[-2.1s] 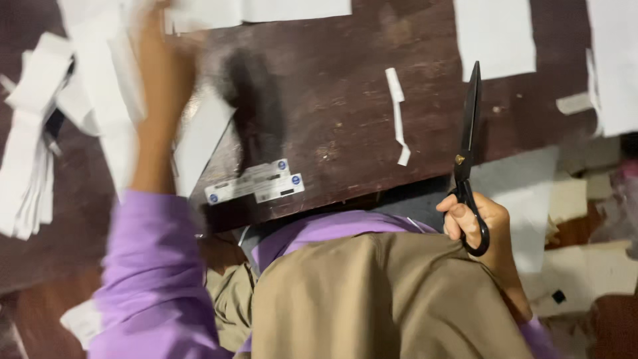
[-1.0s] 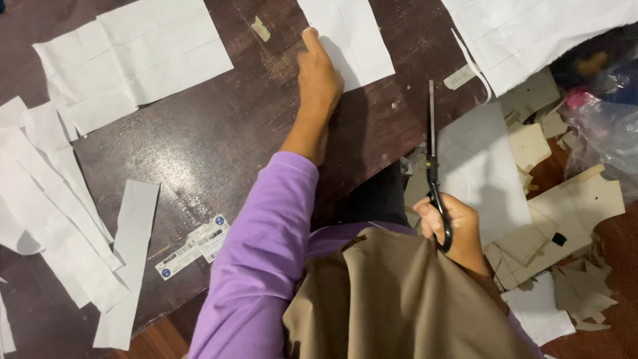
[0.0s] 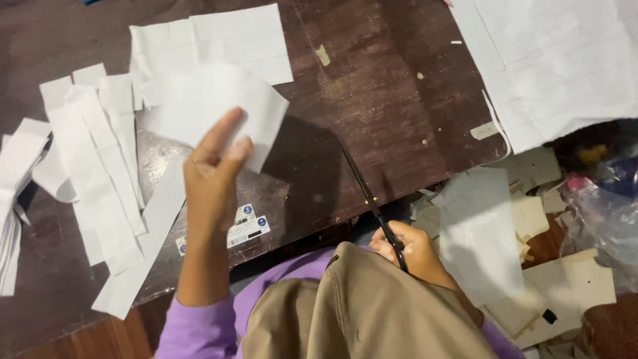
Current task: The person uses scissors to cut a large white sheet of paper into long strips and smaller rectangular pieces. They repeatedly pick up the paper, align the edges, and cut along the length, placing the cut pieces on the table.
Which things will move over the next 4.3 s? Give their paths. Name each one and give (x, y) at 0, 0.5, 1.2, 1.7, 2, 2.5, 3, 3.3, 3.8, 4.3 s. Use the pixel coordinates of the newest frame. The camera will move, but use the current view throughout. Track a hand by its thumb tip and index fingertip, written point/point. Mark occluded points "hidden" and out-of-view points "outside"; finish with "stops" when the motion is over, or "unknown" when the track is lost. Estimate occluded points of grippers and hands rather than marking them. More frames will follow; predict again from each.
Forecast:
black scissors: (374, 204) (357, 213) (353, 196) (340, 210) (346, 207) (349, 201) stops
narrow white paper piece: (219, 112) (234, 160) (255, 118) (249, 110) (272, 118) (289, 122) (293, 123) (294, 120) (299, 123) (301, 122)
left hand: (251, 144)/(236, 112) (234, 186)/(196, 158) (252, 138)/(198, 104) (264, 142)/(210, 98) (279, 150)/(237, 93) (298, 159)/(262, 97) (301, 162)/(267, 101) (298, 159)/(260, 101) (302, 164)/(269, 100) (303, 163)/(270, 102)
right hand: (370, 245)/(371, 240) (361, 251)/(364, 248) (364, 252)/(352, 229) (362, 262)/(348, 252) (364, 257)/(351, 248) (365, 254)/(353, 243) (366, 254)/(353, 244) (366, 256)/(352, 244) (367, 253)/(356, 244) (362, 250)/(361, 247)

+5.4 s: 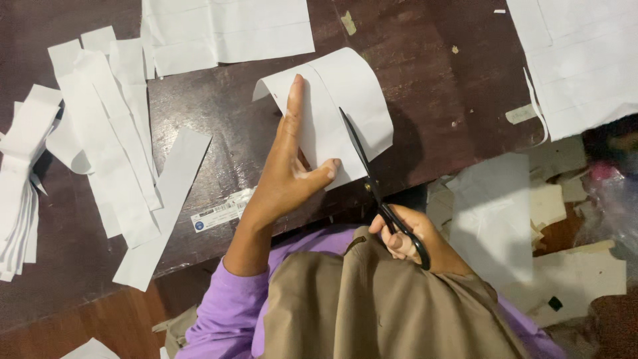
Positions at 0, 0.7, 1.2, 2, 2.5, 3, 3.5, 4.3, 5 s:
narrow white paper piece: (332, 113) (336, 110) (336, 117) (348, 133) (340, 110) (343, 119) (342, 129) (334, 121) (329, 125)
left hand: (334, 160)/(299, 82) (336, 164)/(303, 83) (341, 167)/(311, 90) (359, 173)/(329, 105) (361, 169)/(319, 83) (362, 171)/(319, 86) (336, 146)/(317, 89) (341, 159)/(303, 93) (329, 148)/(299, 107)
right hand: (389, 241)/(374, 231) (380, 237)/(376, 233) (382, 233)/(378, 232) (380, 226)/(382, 233) (394, 242)/(375, 227) (388, 233)/(379, 229) (386, 238)/(379, 230) (385, 231)/(374, 229) (381, 225)/(378, 230)

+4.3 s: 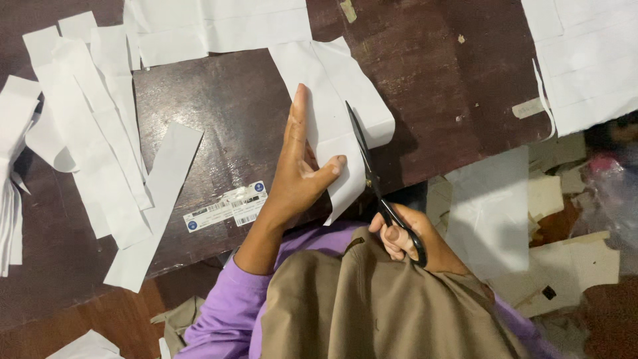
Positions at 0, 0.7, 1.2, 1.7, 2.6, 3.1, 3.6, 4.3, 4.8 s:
black scissors: (373, 181) (372, 183) (367, 191) (368, 190) (365, 183) (363, 177) (361, 178) (363, 179) (359, 171)
narrow white paper piece: (333, 118) (328, 122) (331, 140) (332, 139) (332, 140) (333, 141) (332, 142) (335, 146) (335, 149)
left hand: (340, 158)/(300, 88) (328, 145)/(295, 101) (331, 161)/(305, 117) (330, 162)/(304, 118) (334, 166)/(307, 118) (334, 169)/(308, 118) (334, 170)/(316, 120) (335, 171)/(319, 118) (335, 173)/(321, 119)
right hand: (385, 231)/(374, 228) (381, 225)/(378, 230) (379, 233)/(372, 233) (376, 228)/(373, 236) (370, 220)/(369, 228) (370, 217)/(366, 222) (367, 217)/(365, 221) (364, 214)/(363, 219) (363, 209)/(363, 217)

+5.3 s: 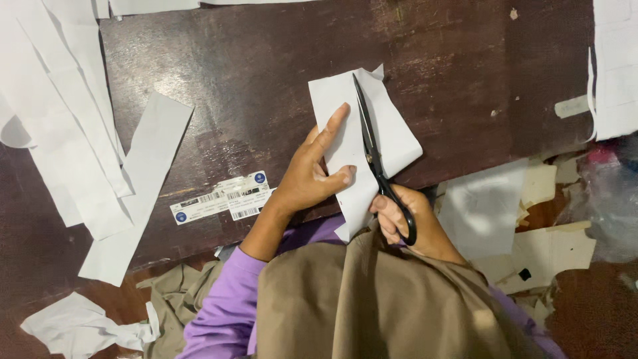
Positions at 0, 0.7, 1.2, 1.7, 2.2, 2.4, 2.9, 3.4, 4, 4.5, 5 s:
black scissors: (374, 160) (415, 154) (457, 153) (451, 141) (491, 186) (467, 173) (452, 63) (441, 67) (442, 67) (440, 68) (450, 71)
narrow white paper piece: (351, 142) (322, 142) (341, 145) (88, 121) (84, 131) stops
curled white paper strip: hidden (376, 124) (391, 131) outside outside stops
creased white rectangular paper sheet: (179, 5) (179, 5) (179, 5) (179, 5) (388, 30) (404, 91) (420, 105) (425, 114) (427, 111) (421, 114) (413, 115)
left hand: (351, 169)/(343, 104) (324, 131)/(305, 83) (365, 93)/(362, 89) outside (394, 110)/(385, 73) (390, 153)/(393, 129) (349, 55)/(333, 19) (316, 48)/(310, 34) (311, 43)/(301, 41) stops
right hand: (375, 199)/(374, 211) (409, 193)/(400, 203) (446, 195)/(430, 210) (439, 182)/(424, 197) (466, 225)/(455, 236) (450, 212)/(440, 214) (410, 109)/(406, 112) (403, 115)/(400, 117) (404, 115)/(401, 117) (403, 115)/(400, 118) (411, 111)/(405, 115)

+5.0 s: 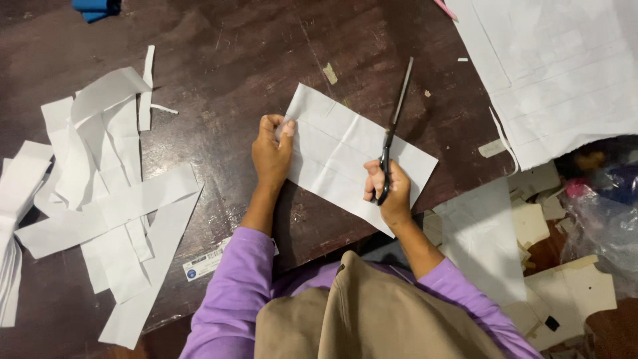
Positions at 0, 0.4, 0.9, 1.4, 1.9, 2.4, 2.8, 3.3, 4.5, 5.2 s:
black scissors: (391, 132) (380, 126) (350, 59) (344, 58) (342, 52) (326, 70) (322, 72) (339, 44) (394, 208) (393, 235)
creased white rectangular paper sheet: (351, 158) (347, 154) (315, 82) (314, 80) (313, 80) (317, 84) (319, 86) (318, 85) (310, 148) (307, 145)
left hand: (290, 126)/(282, 125) (289, 117)/(283, 115) (266, 80)/(237, 67) (284, 80)/(267, 59) (305, 90)/(268, 58) (307, 92)/(273, 60) (306, 90)/(273, 59) (293, 83)/(272, 58) (343, 152)/(330, 114) (275, 156)/(254, 154)
right hand: (369, 163)/(367, 167) (360, 144)/(360, 165) (324, 73)/(323, 88) (321, 74)/(320, 87) (316, 77)/(315, 86) (300, 104)/(303, 100) (299, 108)/(303, 107) (319, 67)/(321, 88) (387, 244)/(381, 251) (392, 279)/(392, 280)

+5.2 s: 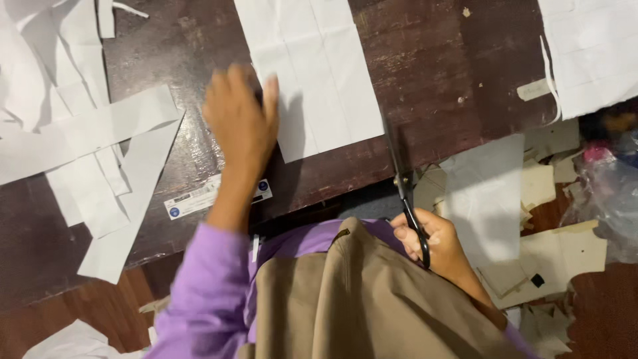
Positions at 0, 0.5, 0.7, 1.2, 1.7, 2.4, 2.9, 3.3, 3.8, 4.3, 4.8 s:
black scissors: (402, 183) (395, 197) (392, 205) (390, 198) (374, 186) (370, 190) (370, 194) (369, 193) (369, 194) (368, 194) (363, 188)
creased white rectangular paper sheet: (311, 68) (325, 66) (340, 57) (328, 54) (312, 75) (311, 82) (316, 88) (317, 90) (315, 89) (314, 89) (318, 98)
left hand: (271, 79)/(246, 75) (300, 116)/(278, 94) (316, 108)/(317, 91) (341, 120)/(322, 82) (340, 145)/(311, 98) (337, 153)/(307, 109) (335, 158)/(306, 114) (336, 158)/(307, 114) (334, 158)/(307, 119) (335, 157)/(307, 118) (340, 174)/(303, 122)
right hand: (396, 230)/(395, 231) (405, 242)/(401, 235) (407, 246)/(400, 246) (407, 240)/(398, 242) (391, 234)/(380, 235) (391, 235)/(380, 237) (392, 243)/(378, 241) (387, 238)/(379, 242) (383, 233)/(383, 245) (372, 233)/(383, 246) (376, 229)/(371, 237)

